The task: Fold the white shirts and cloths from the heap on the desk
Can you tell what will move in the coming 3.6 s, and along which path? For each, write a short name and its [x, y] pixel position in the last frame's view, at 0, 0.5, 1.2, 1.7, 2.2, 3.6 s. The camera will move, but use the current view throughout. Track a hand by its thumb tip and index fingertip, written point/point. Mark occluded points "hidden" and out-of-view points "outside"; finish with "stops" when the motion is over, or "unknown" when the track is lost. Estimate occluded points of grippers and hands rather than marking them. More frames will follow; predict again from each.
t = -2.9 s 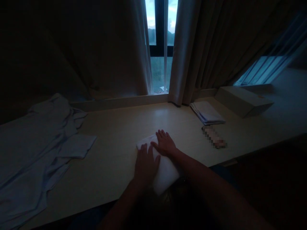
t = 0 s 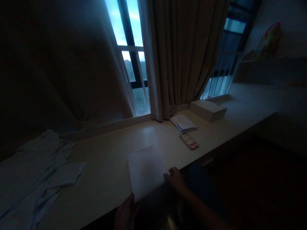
folded white cloth: [146, 171] [144, 172] [163, 138] [184, 109] [183, 116] [179, 120]
right hand: [165, 174]/[168, 171] [159, 168]/[161, 171] [174, 141]/[171, 140] [190, 112]/[190, 111] [190, 120]/[191, 118] [160, 159]/[160, 152]

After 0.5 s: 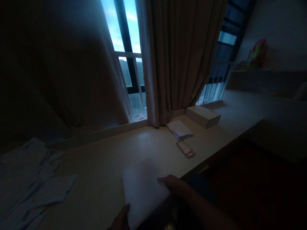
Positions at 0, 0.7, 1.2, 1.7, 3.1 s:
folded white cloth: [144, 190] [162, 150] [182, 118] [181, 124] [177, 128]
right hand: [158, 181]/[160, 184] [173, 151]/[169, 149] [187, 120]/[187, 119] [187, 127]/[188, 124] [158, 169]/[158, 161]

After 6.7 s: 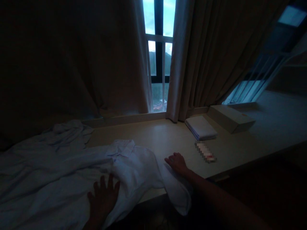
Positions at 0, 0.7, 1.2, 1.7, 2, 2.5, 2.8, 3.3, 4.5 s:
white long-sleeved collared shirt: [127, 176] [159, 171] [151, 175] [149, 173] [147, 175] [153, 175] [157, 174] [150, 173] [152, 169]
left hand: [119, 186]/[114, 177] [154, 166]/[153, 167] [125, 178]/[118, 169] [128, 169]/[124, 168] [120, 180]/[115, 177] [143, 174]/[143, 167] [155, 173]/[152, 162] [154, 174]/[151, 163] [156, 163]/[152, 154]
right hand: [167, 163]/[170, 161] [188, 131]/[187, 130] [167, 170]/[168, 158] [164, 170]/[164, 158] [165, 174]/[165, 162] [174, 166]/[174, 161] [174, 166]/[175, 162] [148, 156]/[146, 152] [151, 147]/[152, 140]

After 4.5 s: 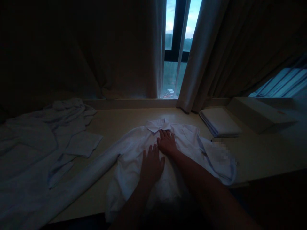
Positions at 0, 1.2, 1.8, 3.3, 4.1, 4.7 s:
white long-sleeved collared shirt: [158, 165] [160, 170] [158, 168] [158, 169] [161, 172] [161, 183]
left hand: [164, 158]/[159, 147] [167, 164]/[162, 151] [166, 162]/[162, 150] [165, 160]/[161, 148] [166, 163]/[160, 151] [165, 179]/[161, 164]
right hand: [159, 139]/[160, 131] [163, 140]/[161, 132] [162, 141]/[162, 139] [164, 140]/[162, 134] [164, 156]/[166, 145] [165, 169]/[166, 156]

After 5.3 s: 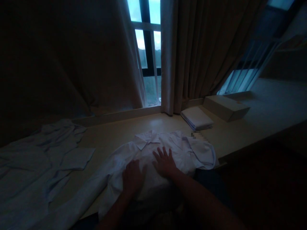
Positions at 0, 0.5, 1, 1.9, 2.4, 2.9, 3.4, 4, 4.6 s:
white long-sleeved collared shirt: [151, 172] [149, 168] [150, 164] [149, 166] [149, 165] [150, 165] [149, 164] [149, 164] [152, 161]
left hand: [144, 167]/[140, 161] [131, 148]/[129, 146] [133, 139]/[132, 139] [134, 137]/[133, 137] [133, 138]/[133, 134] [133, 136]/[132, 137] [135, 136]/[135, 131] [140, 137]/[138, 135] [140, 138]/[138, 134]
right hand: [154, 163]/[154, 152] [152, 157]/[152, 148] [155, 130]/[156, 127] [154, 132]/[154, 131] [152, 131]/[152, 128] [156, 130]/[156, 130] [155, 130]/[153, 128] [148, 135]/[148, 131] [159, 137]/[158, 132]

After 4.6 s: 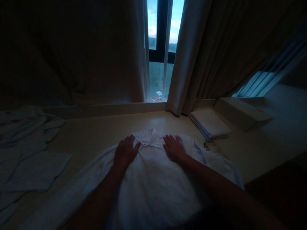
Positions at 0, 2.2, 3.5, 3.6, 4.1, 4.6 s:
white long-sleeved collared shirt: [153, 179] [157, 187] [150, 191] [146, 195] [135, 199] [135, 199]
right hand: [165, 144]/[164, 137] [165, 152]/[168, 141] [161, 161]/[161, 150] [152, 172]/[153, 158] [144, 177]/[147, 159] [143, 171]/[145, 156]

